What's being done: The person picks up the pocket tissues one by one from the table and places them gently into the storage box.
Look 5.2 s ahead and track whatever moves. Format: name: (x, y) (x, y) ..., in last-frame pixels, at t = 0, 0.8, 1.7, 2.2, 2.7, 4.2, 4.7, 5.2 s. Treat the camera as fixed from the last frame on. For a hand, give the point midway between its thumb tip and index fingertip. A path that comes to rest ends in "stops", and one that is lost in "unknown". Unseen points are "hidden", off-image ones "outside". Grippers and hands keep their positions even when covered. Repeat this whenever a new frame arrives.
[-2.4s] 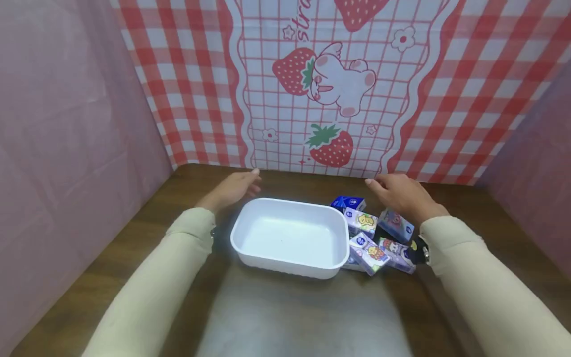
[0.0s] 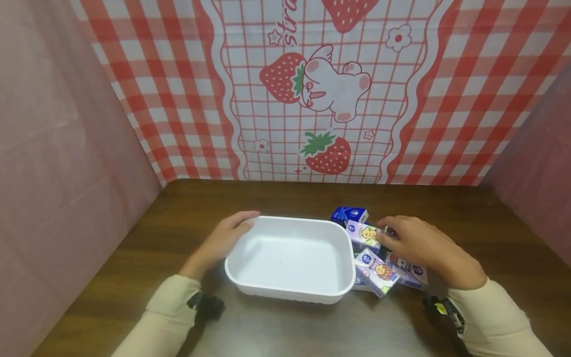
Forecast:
lavender tissue pack with yellow cartoon: (364, 234) (364, 234) (366, 234) (367, 233) (369, 230) (369, 224) stops
right hand: (379, 232) (376, 233) (369, 235) (366, 234) (367, 231) (369, 224) stops

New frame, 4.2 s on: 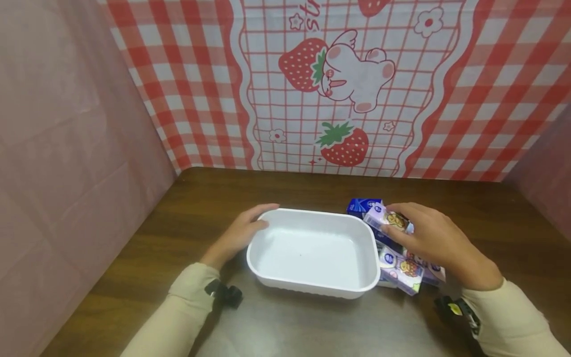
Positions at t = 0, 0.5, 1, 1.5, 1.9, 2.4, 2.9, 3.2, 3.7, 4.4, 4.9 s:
lavender tissue pack with yellow cartoon: (388, 219) (387, 219) (386, 219) (384, 219) (381, 219) (375, 221) (364, 229) (357, 232) (350, 238) (343, 245) (337, 250)
right hand: (388, 219) (386, 220) (385, 219) (382, 220) (379, 221) (372, 223) (361, 230) (357, 233) (350, 238) (343, 246) (338, 254)

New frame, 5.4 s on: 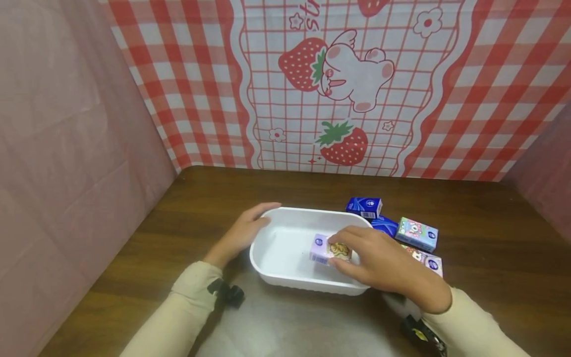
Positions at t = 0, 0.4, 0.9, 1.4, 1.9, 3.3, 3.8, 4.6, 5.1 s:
lavender tissue pack with yellow cartoon: (332, 250) (325, 249) (319, 250) (314, 254) (313, 258) (312, 263) (313, 264) (314, 267) (315, 268)
right hand: (333, 253) (327, 252) (321, 253) (316, 255) (314, 259) (313, 261) (313, 261) (314, 258) (317, 256)

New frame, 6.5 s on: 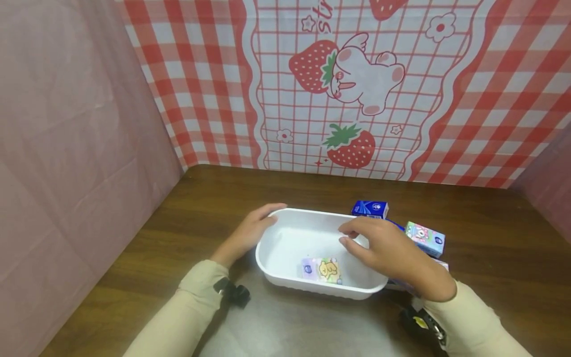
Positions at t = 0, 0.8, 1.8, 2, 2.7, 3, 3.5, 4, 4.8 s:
right hand: (344, 236) (363, 226) (374, 222) (375, 222) (383, 219) (386, 219) (393, 218) (398, 221) (400, 224)

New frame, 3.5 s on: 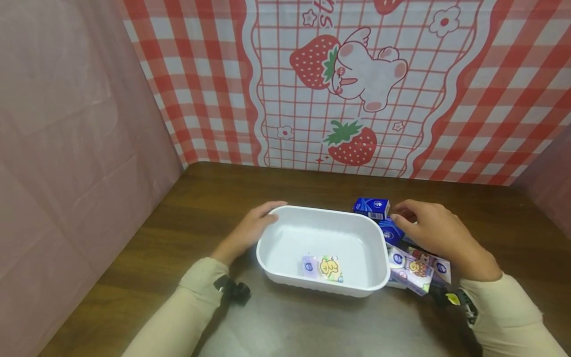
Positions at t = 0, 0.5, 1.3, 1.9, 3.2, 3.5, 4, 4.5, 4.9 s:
light blue cartoon tissue pack: (422, 235) (422, 235) (422, 235) (422, 235) (412, 228) stops
right hand: (394, 216) (400, 218) (402, 222) (403, 225) (404, 228) stops

